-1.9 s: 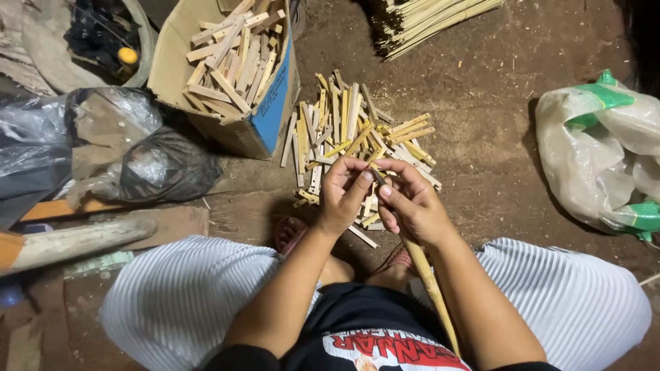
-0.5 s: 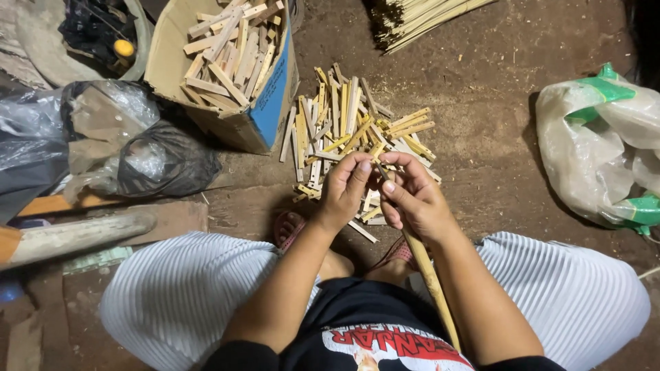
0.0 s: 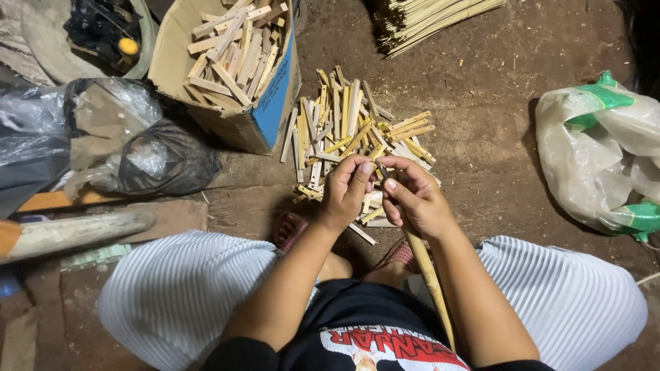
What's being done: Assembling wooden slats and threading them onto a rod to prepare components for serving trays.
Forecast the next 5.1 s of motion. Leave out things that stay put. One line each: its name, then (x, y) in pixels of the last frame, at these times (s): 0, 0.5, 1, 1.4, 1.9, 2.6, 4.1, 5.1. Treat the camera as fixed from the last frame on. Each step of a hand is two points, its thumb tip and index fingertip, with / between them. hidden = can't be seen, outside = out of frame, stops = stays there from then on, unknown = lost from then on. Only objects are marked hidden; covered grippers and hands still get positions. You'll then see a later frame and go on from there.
knife with long bamboo handle: (423, 263) (420, 263) (426, 248) (420, 267) (421, 266) (440, 253) (421, 262) (424, 260)
short wooden slat: (370, 170) (347, 179) (375, 187) (361, 176) (364, 177) (368, 177) (369, 170) (373, 173)
left hand: (366, 165)/(374, 168) (304, 149)/(324, 164) (382, 201)/(393, 192) (371, 178)/(372, 163) (374, 180)/(373, 170) (384, 180)/(378, 175) (372, 171)/(369, 174) (373, 173)/(375, 175)
right hand: (388, 182)/(381, 162) (383, 183)/(381, 171) (389, 163)/(391, 142) (385, 190)/(383, 163) (384, 188)/(380, 163) (423, 167)/(417, 145) (387, 187)/(379, 164) (392, 185)/(383, 164)

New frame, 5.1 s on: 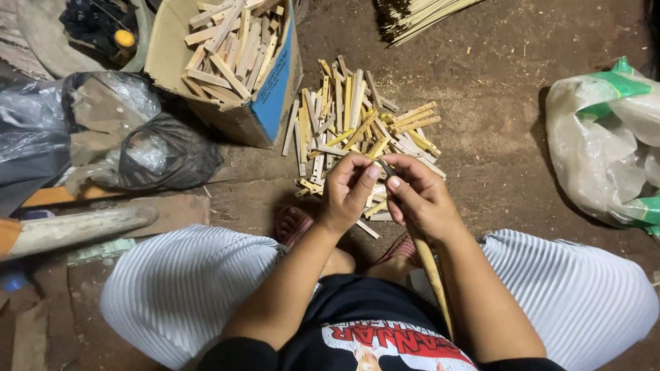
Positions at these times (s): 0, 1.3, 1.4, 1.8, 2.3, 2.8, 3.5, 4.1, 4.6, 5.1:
knife with long bamboo handle: (426, 258) (429, 250) (428, 255) (424, 262) (424, 262) (429, 252) (430, 250) (440, 241) (441, 228) (506, 188)
short wooden slat: (374, 168) (377, 165) (376, 164) (376, 170) (378, 171) (378, 176) (383, 173) (370, 188) (399, 170) (547, 126)
left hand: (374, 168)/(376, 170) (371, 166)/(380, 162) (367, 162)/(377, 160) (375, 172)/(377, 172) (376, 173)/(374, 173) (377, 174)/(382, 178) (381, 169)/(388, 175) (373, 158)/(380, 159) (409, 142)/(407, 136) (492, 215)/(479, 217)
right hand: (393, 181)/(385, 159) (407, 176)/(399, 154) (399, 183)/(391, 155) (388, 188)/(381, 162) (389, 193)/(381, 164) (401, 175)/(393, 155) (404, 169)/(398, 147) (422, 153)/(421, 131) (415, 142)/(419, 141) (571, 119)/(575, 123)

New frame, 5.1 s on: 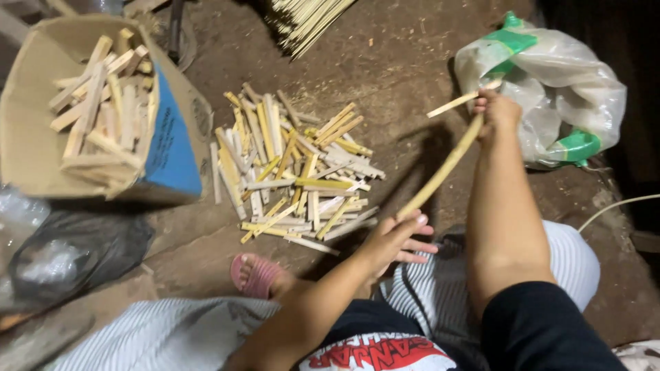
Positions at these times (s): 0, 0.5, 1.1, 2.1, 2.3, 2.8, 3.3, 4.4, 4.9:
knife with long bamboo handle: (445, 168) (487, 144) (398, 214) (375, 300) (376, 308) (371, 303) (367, 299) (370, 290) (358, 299)
short wooden slat: (462, 100) (510, 109) stops
short wooden slat: hidden hidden (328, 122) (285, 225) (287, 232) (284, 227) (282, 227) (287, 221) (277, 225)
left hand: (425, 217)/(420, 214) (333, 165)/(332, 160) (323, 145)/(322, 140) (290, 236)/(283, 211) (296, 233)/(291, 218) (293, 232)/(289, 211) (288, 234)/(284, 214) (296, 222)/(283, 206) (281, 225)/(277, 210)
right hand: (480, 88)/(484, 92) (551, 84)/(552, 88) (360, 120)/(357, 121) (319, 232)/(305, 200) (313, 240)/(298, 210) (307, 236)/(295, 210) (306, 232)/(292, 209) (308, 219)/(291, 200) (294, 233)/(280, 208)

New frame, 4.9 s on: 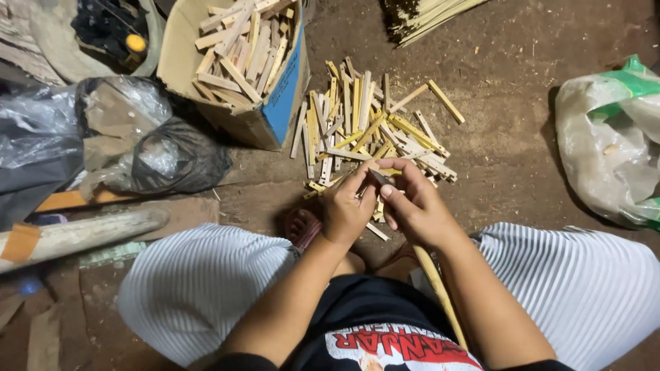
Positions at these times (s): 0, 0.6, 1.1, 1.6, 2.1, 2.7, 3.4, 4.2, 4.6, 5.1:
knife with long bamboo handle: (429, 267) (435, 262) (430, 267) (433, 269) (432, 270) (440, 266) (434, 270) (436, 268) (437, 269) (444, 258)
left hand: (370, 181)/(374, 164) (378, 180)/(377, 163) (375, 170)/(380, 164) (375, 177)/(376, 176) (385, 182)/(383, 180) (371, 174)/(379, 172) (379, 181)/(378, 179) (379, 179)/(381, 172) (381, 182)/(378, 177) (360, 163)/(372, 154)
right hand: (384, 189)/(377, 163) (395, 175)/(387, 158) (390, 192)/(384, 165) (391, 192)/(381, 169) (389, 197)/(381, 172) (404, 189)/(396, 163) (394, 197)/(386, 170) (396, 194)/(388, 168) (398, 195)/(390, 170) (421, 177)/(411, 156)

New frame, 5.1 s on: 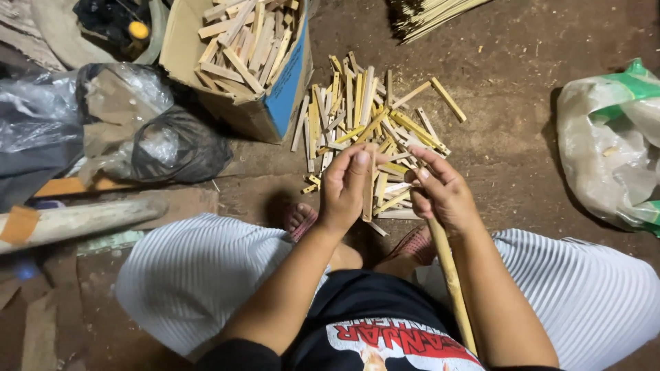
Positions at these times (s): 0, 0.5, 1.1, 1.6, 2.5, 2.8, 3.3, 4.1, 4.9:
knife with long bamboo handle: (443, 253) (461, 254) (441, 261) (433, 267) (436, 265) (439, 263) (437, 264) (434, 267) (440, 268)
short wooden slat: (369, 183) (387, 169) (371, 229) (377, 180) (380, 181) (387, 192) (381, 183) (385, 174) (390, 180)
left hand: (362, 155)/(374, 147) (348, 159)/(349, 151) (390, 211)/(400, 203) (385, 186)/(393, 172) (385, 185)/(390, 178) (395, 185)/(398, 173) (386, 181)/(386, 161) (382, 173)/(382, 168) (391, 182)/(387, 175)
right hand: (422, 171)/(413, 151) (437, 170)/(431, 158) (403, 180)/(401, 158) (390, 193)/(388, 169) (396, 190)/(391, 165) (403, 187)/(394, 167) (400, 188)/(393, 167) (395, 191)/(391, 164) (406, 188)/(399, 168)

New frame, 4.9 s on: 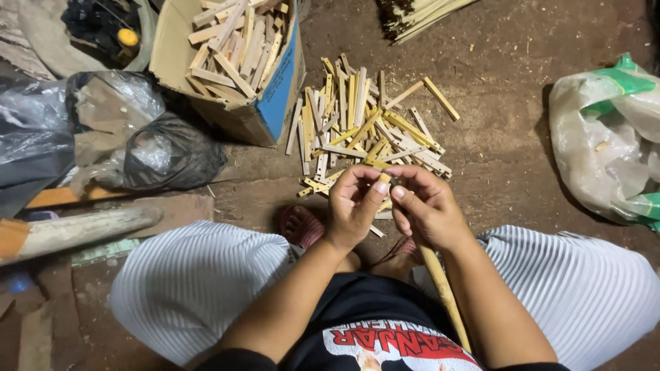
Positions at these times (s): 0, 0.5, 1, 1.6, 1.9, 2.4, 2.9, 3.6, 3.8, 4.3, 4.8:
short wooden slat: (383, 182) (330, 171) (375, 178) (381, 185) (380, 181) (379, 181) (379, 177) (384, 186) (369, 195) (366, 166) (372, 177)
left hand: (383, 185)/(379, 177) (301, 148)/(314, 143) (374, 178)/(379, 171) (379, 187)/(379, 179) (378, 185)/(374, 176) (379, 181)/(374, 174) (374, 177)/(383, 171) (377, 183)/(389, 184) (367, 168)/(379, 153) (366, 174)/(358, 165) (380, 181)/(371, 175)
right hand: (399, 191)/(392, 171) (411, 200)/(403, 180) (392, 194)/(389, 166) (408, 183)/(401, 162) (392, 201)/(386, 172) (396, 194)/(386, 173) (394, 196)/(390, 168) (407, 178)/(400, 160) (413, 180)/(411, 151) (391, 190)/(392, 153) (390, 193)/(388, 160)

